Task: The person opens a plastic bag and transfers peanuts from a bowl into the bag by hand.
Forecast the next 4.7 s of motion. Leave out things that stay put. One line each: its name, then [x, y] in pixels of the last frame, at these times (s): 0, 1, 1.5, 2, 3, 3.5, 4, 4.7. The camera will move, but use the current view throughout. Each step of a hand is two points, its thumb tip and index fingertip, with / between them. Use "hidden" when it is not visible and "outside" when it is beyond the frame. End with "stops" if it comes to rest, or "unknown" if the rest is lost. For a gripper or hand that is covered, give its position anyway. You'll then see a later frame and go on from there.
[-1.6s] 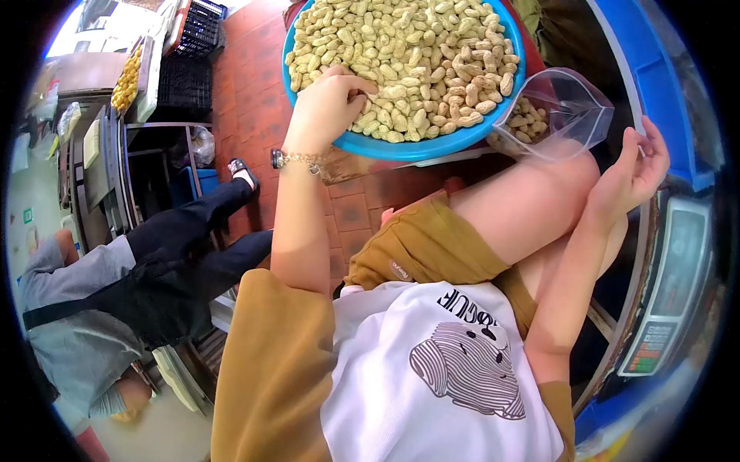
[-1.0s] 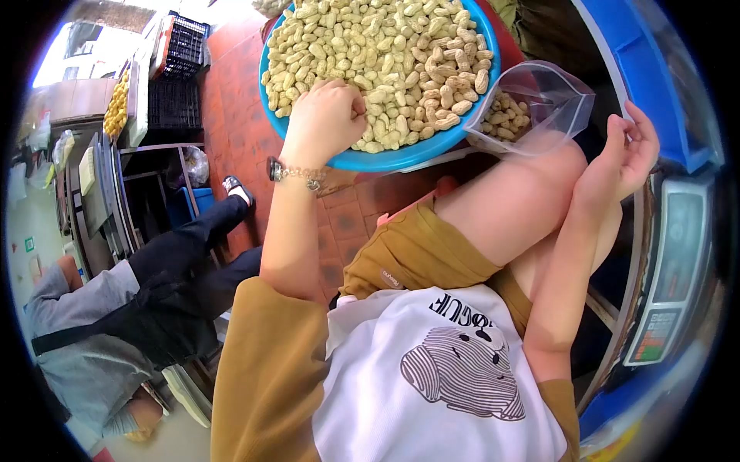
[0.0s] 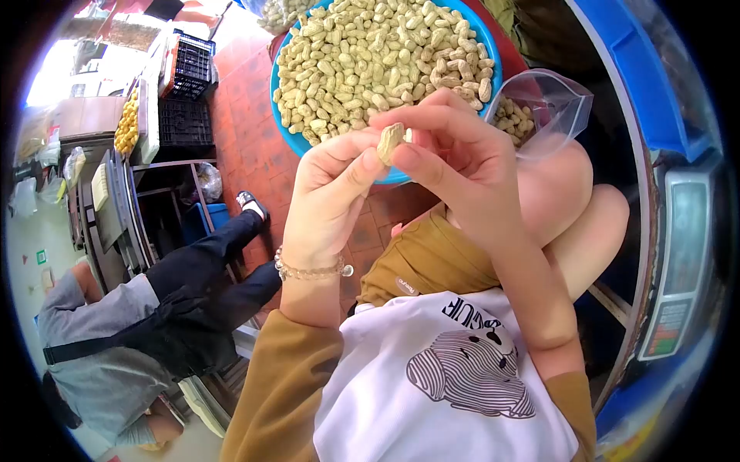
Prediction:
left hand: [366, 155]/[392, 140] [278, 131]/[274, 132] [310, 103]/[313, 97] [257, 138]/[255, 127] [344, 125]/[330, 112] [329, 147]/[323, 140] [307, 29]/[293, 13] [352, 42]/[353, 29]
right hand: [389, 161]/[384, 128] [397, 174]/[389, 164] [402, 175]/[394, 168] [410, 168]/[404, 151] [376, 65]/[384, 34] [330, 68]/[325, 44] [375, 108]/[371, 83] [391, 93]/[387, 85]

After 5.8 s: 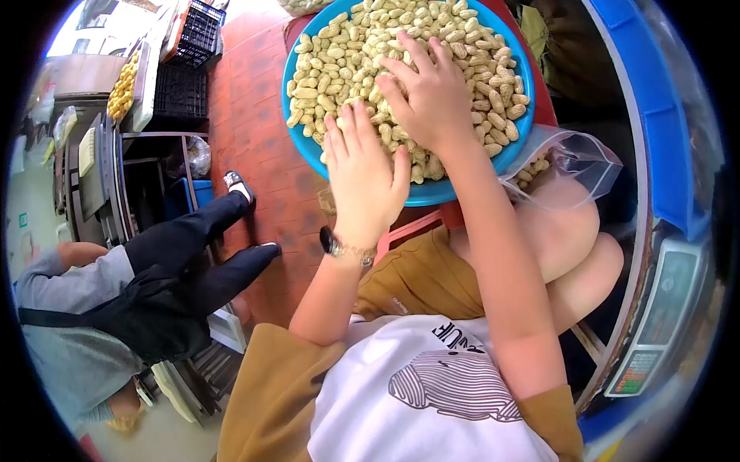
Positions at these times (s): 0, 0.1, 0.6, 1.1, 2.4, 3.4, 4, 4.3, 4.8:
handful of peanuts: hidden hidden [405, 89] [410, 97] [411, 104] [419, 106] [463, 128] [591, 199] [579, 241]
left hand: [398, 151]/[359, 108] [402, 138]/[362, 99] [408, 94]/[389, 72] [384, 94]/[392, 81] [355, 98]/[363, 63] [348, 94]/[375, 45] [389, 109]/[408, 40] [536, 174]/[593, 110] [558, 197]/[581, 170]
right hand: [384, 79]/[389, 59] [382, 84]/[388, 69] [410, 74]/[401, 74] [396, 90]/[396, 78] [468, 68]/[432, 44] [483, 73]/[439, 45] [545, 107]/[491, 45] [641, 213]/[628, 133] [619, 238]/[613, 192]

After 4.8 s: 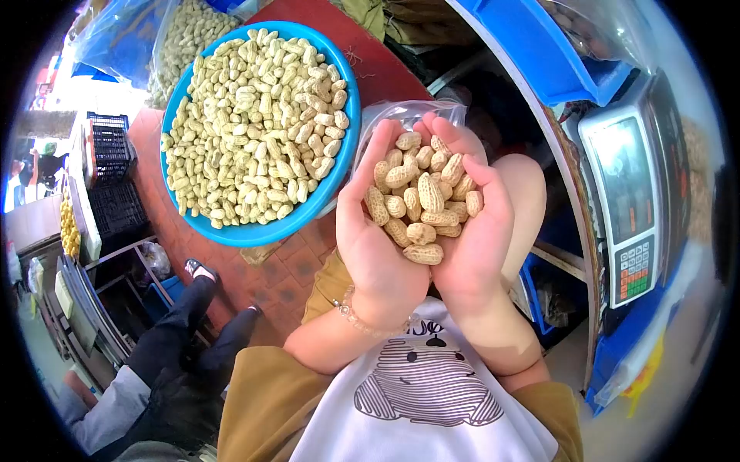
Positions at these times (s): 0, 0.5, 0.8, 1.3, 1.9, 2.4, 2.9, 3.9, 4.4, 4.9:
handful of peanuts: [422, 194] [418, 194] [409, 189] [384, 151] hidden hidden hidden hidden hidden hidden
left hand: [362, 168]/[389, 122] [371, 165]/[396, 127] [353, 155]/[379, 127] [350, 149]/[361, 125] [283, 209]/[309, 180] [194, 135]/[188, 125] [204, 119]/[212, 103] [228, 116]/[217, 95] [217, 115]/[204, 100] [218, 126]/[214, 111]
right hand: [475, 162]/[434, 119] [458, 158]/[438, 120] [457, 155]/[431, 116] [456, 150]/[437, 113] [455, 161]/[429, 102] [235, 138]/[230, 117] [245, 105]/[243, 90] [237, 111]/[238, 78] [228, 113]/[224, 89] [229, 127]/[237, 119]

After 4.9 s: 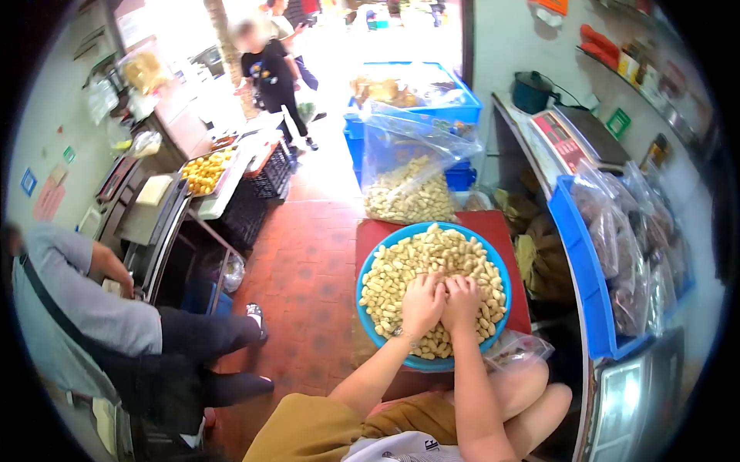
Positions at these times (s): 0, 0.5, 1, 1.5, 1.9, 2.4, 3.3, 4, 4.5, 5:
handful of peanuts: hidden [440, 284] [436, 299] [444, 311] [445, 314] [440, 310] [448, 309] [454, 326] [511, 368] [519, 385]
left hand: [438, 285]/[438, 273] [427, 286]/[435, 285] [427, 285]/[437, 286] [435, 292]/[445, 286] [426, 297]/[443, 287] [427, 293]/[439, 282] [437, 296]/[444, 281] [433, 311]/[446, 293] [489, 347]/[513, 329] [506, 367]/[524, 351]
right hand: [438, 289]/[442, 287] [441, 285]/[446, 274] [447, 287]/[442, 285] [463, 303]/[453, 293] [467, 305]/[457, 292] [461, 301]/[453, 288] [463, 300]/[460, 283] [481, 311]/[468, 296] [551, 365]/[542, 335] [550, 380]/[544, 358]

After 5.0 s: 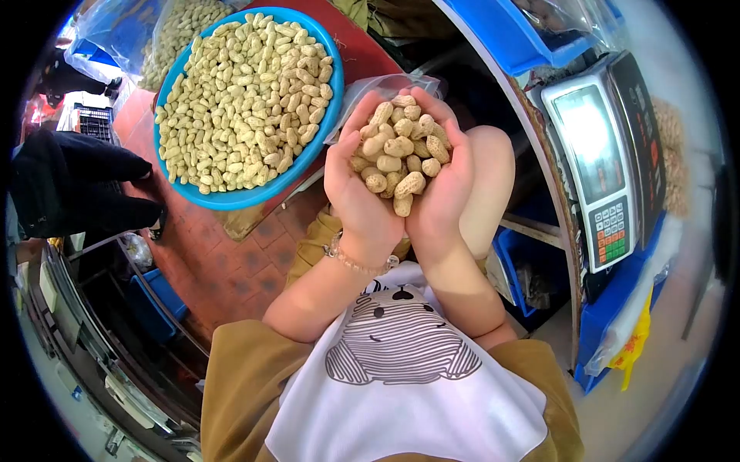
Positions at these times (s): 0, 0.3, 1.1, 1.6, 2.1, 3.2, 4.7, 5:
clear plastic zip bag: [384, 90] [384, 90] [384, 90] [384, 90] [384, 90] [384, 90] [367, 117] [369, 110]
handful of peanuts: [400, 150] [400, 155] [384, 158] [386, 151] [388, 154] [379, 146] hidden hidden
left hand: [350, 133]/[377, 93] [356, 138]/[377, 99] [347, 143]/[360, 111] [349, 144]/[360, 109] [342, 141]/[361, 110] [317, 142]/[344, 113] [332, 158]/[340, 139] [325, 138]/[327, 134]
right hand: [454, 121]/[418, 90] [446, 128]/[412, 100] [426, 135]/[394, 110] [427, 131]/[397, 106] [433, 130]/[403, 103] [441, 118]/[401, 95] [429, 123]/[409, 104] [437, 91]/[425, 80]

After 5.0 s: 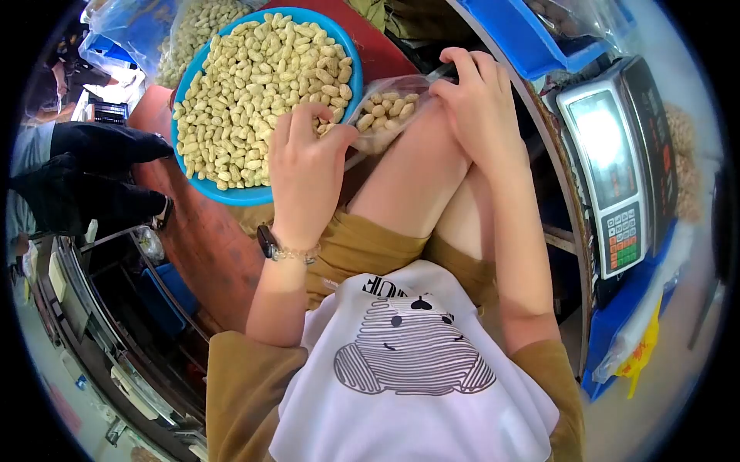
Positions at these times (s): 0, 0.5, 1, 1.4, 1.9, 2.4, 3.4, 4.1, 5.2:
clear plastic zip bag: [388, 111] [397, 85] [400, 78] [388, 91] stops
left hand: [346, 138]/[348, 134] [374, 135]/[382, 124] [356, 129]/[361, 91] [298, 148]/[277, 118] [173, 110]/[174, 102] [220, 92]/[209, 78] [213, 120]/[189, 115] [234, 109]/[223, 97] [191, 124]/[197, 99]
right hand: [456, 94]/[444, 83] [443, 94]/[428, 75] [460, 49]/[438, 40] [338, 129]/[329, 94] [254, 83]/[259, 58] [229, 78]/[229, 54] [251, 72]/[259, 53] [231, 101]/[234, 85] [243, 66]/[220, 69]

